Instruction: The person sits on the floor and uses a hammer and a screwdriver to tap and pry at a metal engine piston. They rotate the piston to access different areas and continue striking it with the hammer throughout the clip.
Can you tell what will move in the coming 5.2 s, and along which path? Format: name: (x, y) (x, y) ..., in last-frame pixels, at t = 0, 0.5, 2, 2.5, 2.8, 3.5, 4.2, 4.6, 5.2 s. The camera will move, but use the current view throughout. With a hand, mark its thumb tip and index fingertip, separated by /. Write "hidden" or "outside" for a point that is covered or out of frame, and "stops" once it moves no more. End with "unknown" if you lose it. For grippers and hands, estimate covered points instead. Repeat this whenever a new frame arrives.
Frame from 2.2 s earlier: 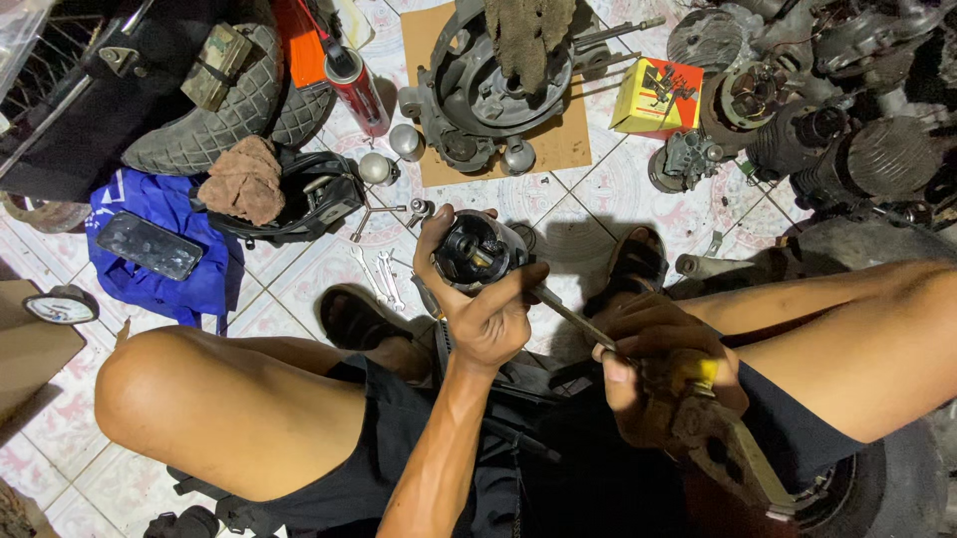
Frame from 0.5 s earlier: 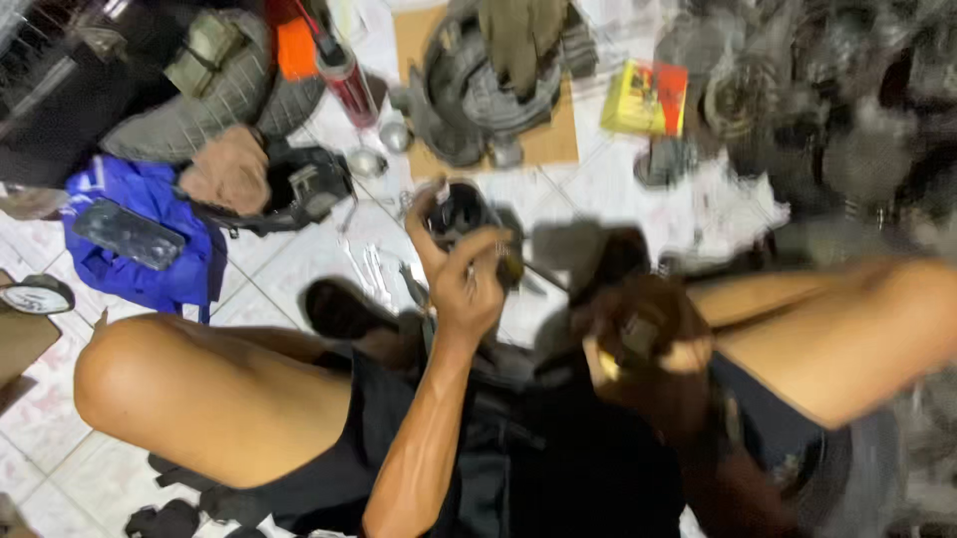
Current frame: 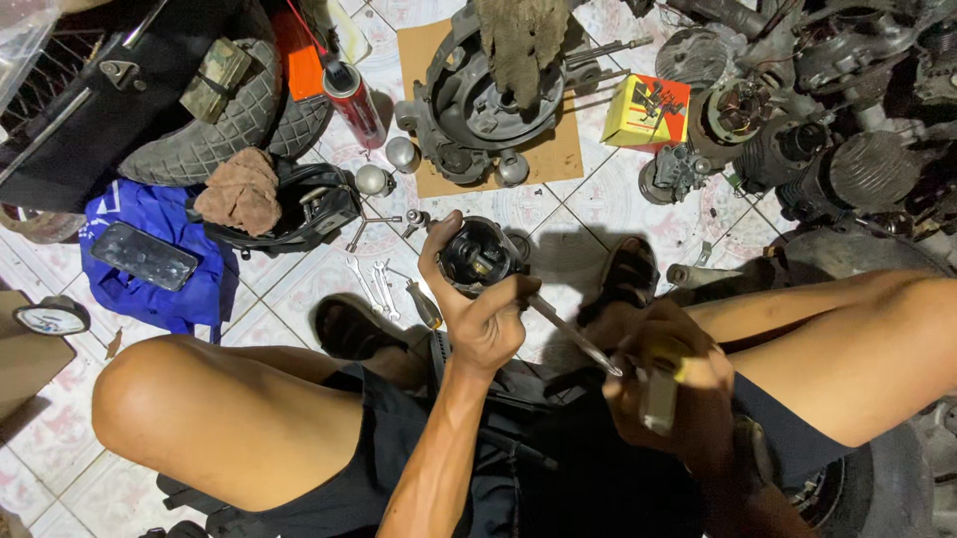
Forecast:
metal engine piston: (477, 257) (461, 255) (490, 239) (484, 261) (487, 259) (476, 249) (505, 259) (506, 265) (504, 257)
pliers with yellow-green handles: (658, 389) (658, 402) (702, 407) (663, 439) (663, 431) (634, 390) (713, 480) (606, 401) (615, 407)
thin steel punch rod: (573, 333) (559, 334) (584, 320) (575, 338) (575, 336) (554, 321) (577, 346) (565, 343) (570, 334)
left hand: (507, 271)/(532, 281) (498, 270)/(528, 276) (509, 273)/(537, 283) (525, 290)/(546, 287) (524, 278)/(548, 286) (509, 272)/(540, 282) (533, 278)/(564, 296) (530, 286)/(562, 301) (524, 280)/(552, 284)
right hand: (620, 362)/(633, 354) (657, 353)/(639, 348) (684, 395)/(685, 364) (590, 374)/(622, 367) (591, 366)/(611, 361) (608, 377)/(623, 375) (627, 387)/(656, 405) (624, 379)/(622, 379) (631, 376)/(630, 371)

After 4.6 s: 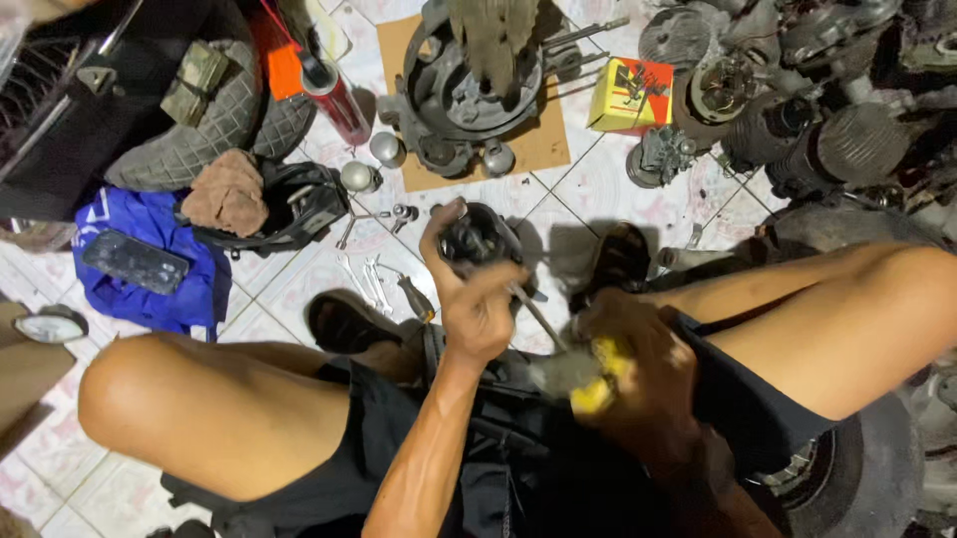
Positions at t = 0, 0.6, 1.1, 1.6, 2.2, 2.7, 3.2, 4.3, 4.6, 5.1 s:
metal engine piston: (477, 242) (475, 233) (472, 237) (495, 225) (519, 251) (523, 251) (497, 232) (486, 239) (439, 252) (390, 220)
pliers with yellow-green handles: (583, 374) (589, 378) (609, 376) (639, 390) (653, 411) (595, 381) (615, 354) (624, 258) (627, 255) (592, 206)
thin steel punch rod: (538, 317) (543, 308) (546, 317) (556, 302) (571, 327) (559, 325) (563, 313) (547, 285) (516, 280) (544, 207)
left hand: (502, 262)/(535, 276) (495, 256)/(525, 259) (501, 255)/(529, 259) (523, 258)/(546, 263) (535, 267)/(560, 276) (538, 275)/(561, 285) (530, 261)/(556, 266) (517, 273)/(541, 250) (480, 267)/(464, 226) (427, 235)/(347, 189)
right hand: (600, 352)/(599, 352) (604, 347)/(603, 342) (602, 340)/(614, 331) (613, 362)/(621, 363) (629, 360)/(654, 355) (629, 413)/(638, 421) (609, 367)/(636, 339) (574, 308)/(581, 310) (562, 321)/(559, 298) (553, 215)/(559, 224)

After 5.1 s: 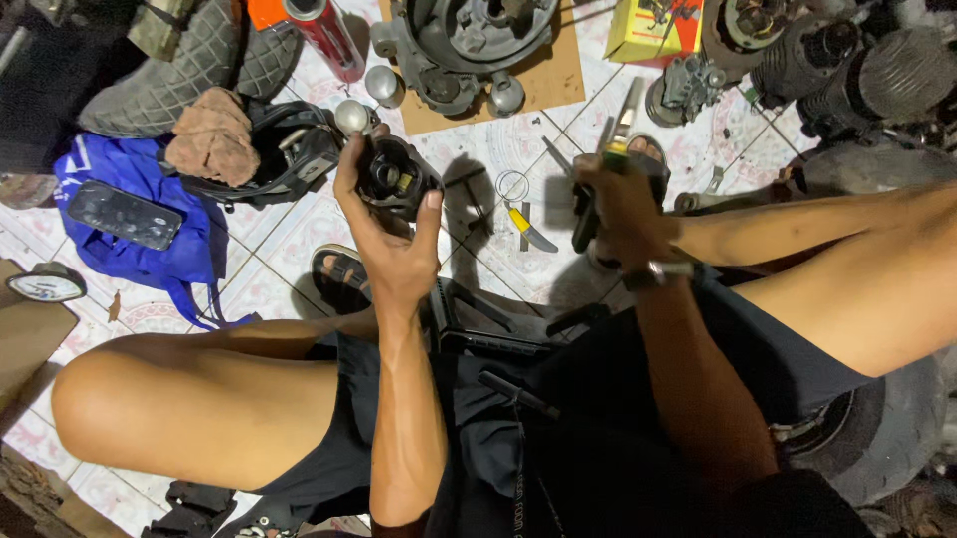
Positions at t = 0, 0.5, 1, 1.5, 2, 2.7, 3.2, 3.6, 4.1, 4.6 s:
metal engine piston: (393, 173) (430, 167) (462, 168) (498, 183) (517, 153) (586, 96) (657, 65) (651, 62) (627, 79) (716, 52)
pliers with yellow-green handles: (610, 157) (545, 197) (537, 192) hidden hidden (552, 203) stops
thin steel punch rod: (559, 158) (533, 166) hidden hidden hidden hidden hidden hidden hidden hidden
small brass bushing: (401, 181) (434, 156) hidden hidden hidden (459, 174) (556, 124) (563, 121) (536, 104) (551, 129)
left hand: (435, 190)/(343, 138) (477, 181)/(401, 133) (456, 173)/(443, 157) (472, 166)/(510, 155) (461, 167)/(482, 158) (480, 159)/(473, 152) (580, 138)/(549, 115) (569, 140)/(543, 110) (530, 118)/(522, 88) (547, 112)/(542, 99)
right hand: (570, 167)/(575, 176) (540, 201)/(556, 201) (542, 197)/(553, 188) (492, 209)/(485, 144) (525, 180)/(539, 111) (603, 100)/(624, 84) (689, 78)/(703, 60) (683, 80)/(701, 47) (646, 98)/(667, 69) (754, 55)/(751, 41)

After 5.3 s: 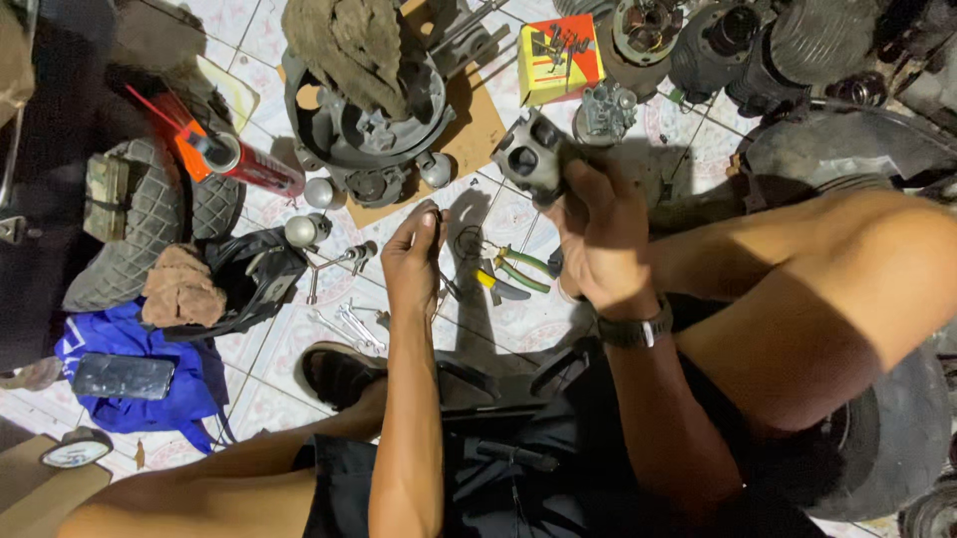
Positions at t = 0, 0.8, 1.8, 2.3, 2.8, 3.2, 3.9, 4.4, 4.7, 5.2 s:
metal engine piston: (535, 155) (567, 143) (389, 249) (264, 320) (203, 323) (196, 359) (189, 371) (206, 331) (297, 278) (334, 264)
steel piston pin: hidden hidden hidden hidden (333, 200) (296, 230) (282, 258) (278, 238) (354, 169) (378, 248)
left hand: (431, 217)/(432, 209) (443, 224)/(433, 226) (376, 251)/(372, 244) (249, 330)/(264, 330) (186, 351)/(207, 341) (181, 384)/(194, 376) (175, 391)/(188, 384) (190, 341)/(212, 354) (294, 280)/(290, 292) (345, 290)/(302, 267)
right hand: (571, 162)/(566, 146) (588, 139)/(594, 138) (433, 203)/(446, 195) (358, 248)/(361, 241) (334, 210)/(344, 209) (293, 234)/(303, 242) (288, 264)/(297, 260) (288, 248)/(294, 243) (359, 189)/(374, 169) (389, 260)/(410, 248)

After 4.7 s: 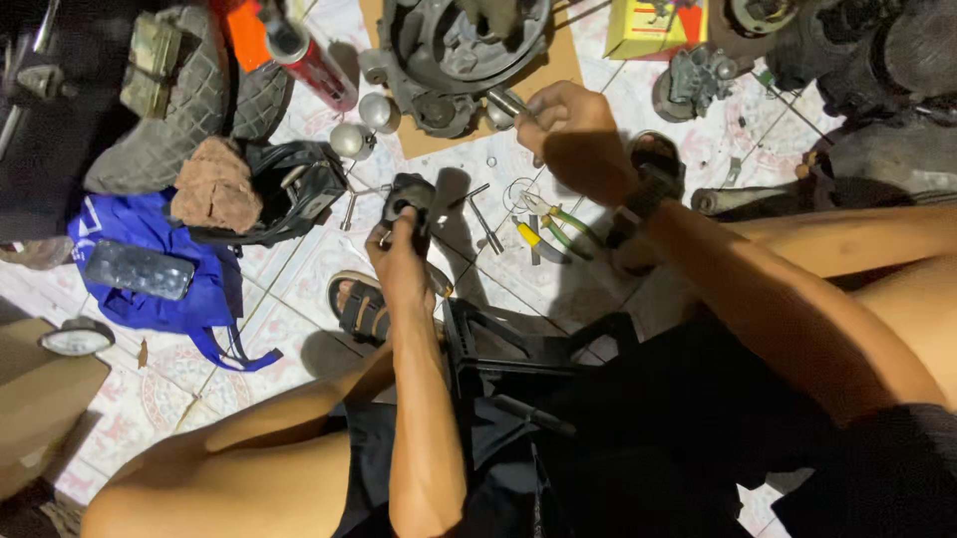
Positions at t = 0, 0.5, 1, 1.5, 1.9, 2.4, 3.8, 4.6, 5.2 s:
metal engine piston: (407, 208) (473, 198) (484, 209) (478, 218) (487, 224) (519, 234) (511, 241) (517, 254) (505, 247)
steel piston pin: (510, 105) (563, 184) (547, 206) (549, 206) (559, 185) (571, 220) (561, 225) hidden hidden
left hand: (412, 208)/(389, 222) (480, 226)/(438, 193) (511, 252)/(445, 213) (513, 258)/(438, 223) (510, 271)/(438, 225) (508, 282)/(469, 228) (496, 264)/(502, 265) (492, 286)/(508, 241) (487, 270)/(500, 270)
right hand: (512, 127)/(526, 111) (575, 198)/(593, 192) (565, 217)/(569, 201) (577, 210)/(572, 197) (596, 169)/(574, 156) (537, 273)/(521, 188) (530, 288)/(511, 203) (534, 299)/(513, 207) (522, 293)/(509, 207)

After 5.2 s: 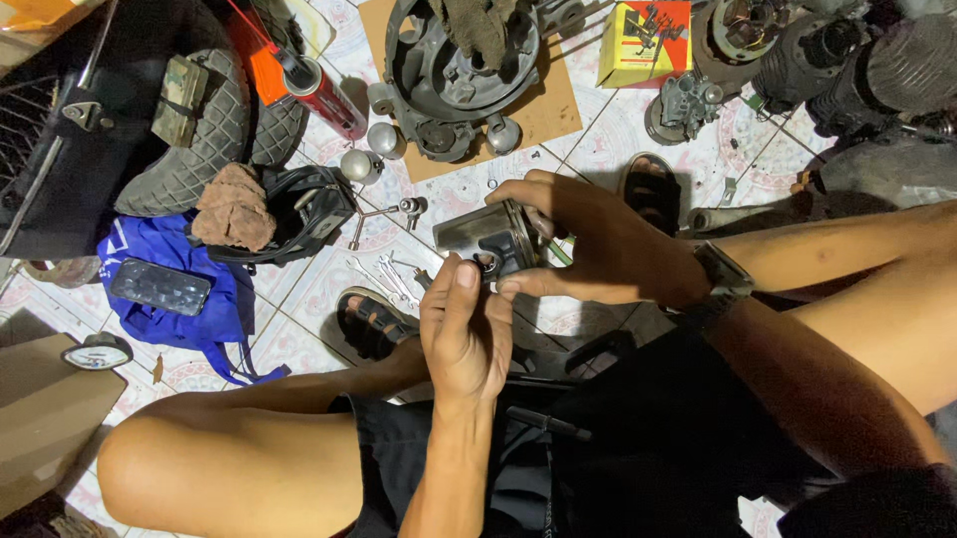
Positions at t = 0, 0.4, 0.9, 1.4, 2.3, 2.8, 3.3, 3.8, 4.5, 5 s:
metal engine piston: (486, 244) (482, 241) (492, 243) (493, 245) (496, 264) (487, 266) (494, 242) (386, 233) (304, 250) (228, 293)
left hand: (471, 269)/(484, 268) (465, 261)/(479, 253) (438, 267)/(480, 223) (438, 272)/(471, 232) (430, 290)/(466, 268) (452, 296)/(473, 255) (477, 288)/(439, 206) (358, 248)/(369, 231) (273, 269)/(302, 251) (194, 310)/(231, 288)
right hand: (504, 291)/(485, 201) (494, 288)/(478, 202) (508, 275)/(506, 227) (509, 281)/(510, 233) (512, 327)/(528, 246) (503, 322)/(508, 239) (505, 281)/(515, 234) (529, 205)/(522, 194) (536, 204)/(540, 193) (427, 256)/(435, 250)

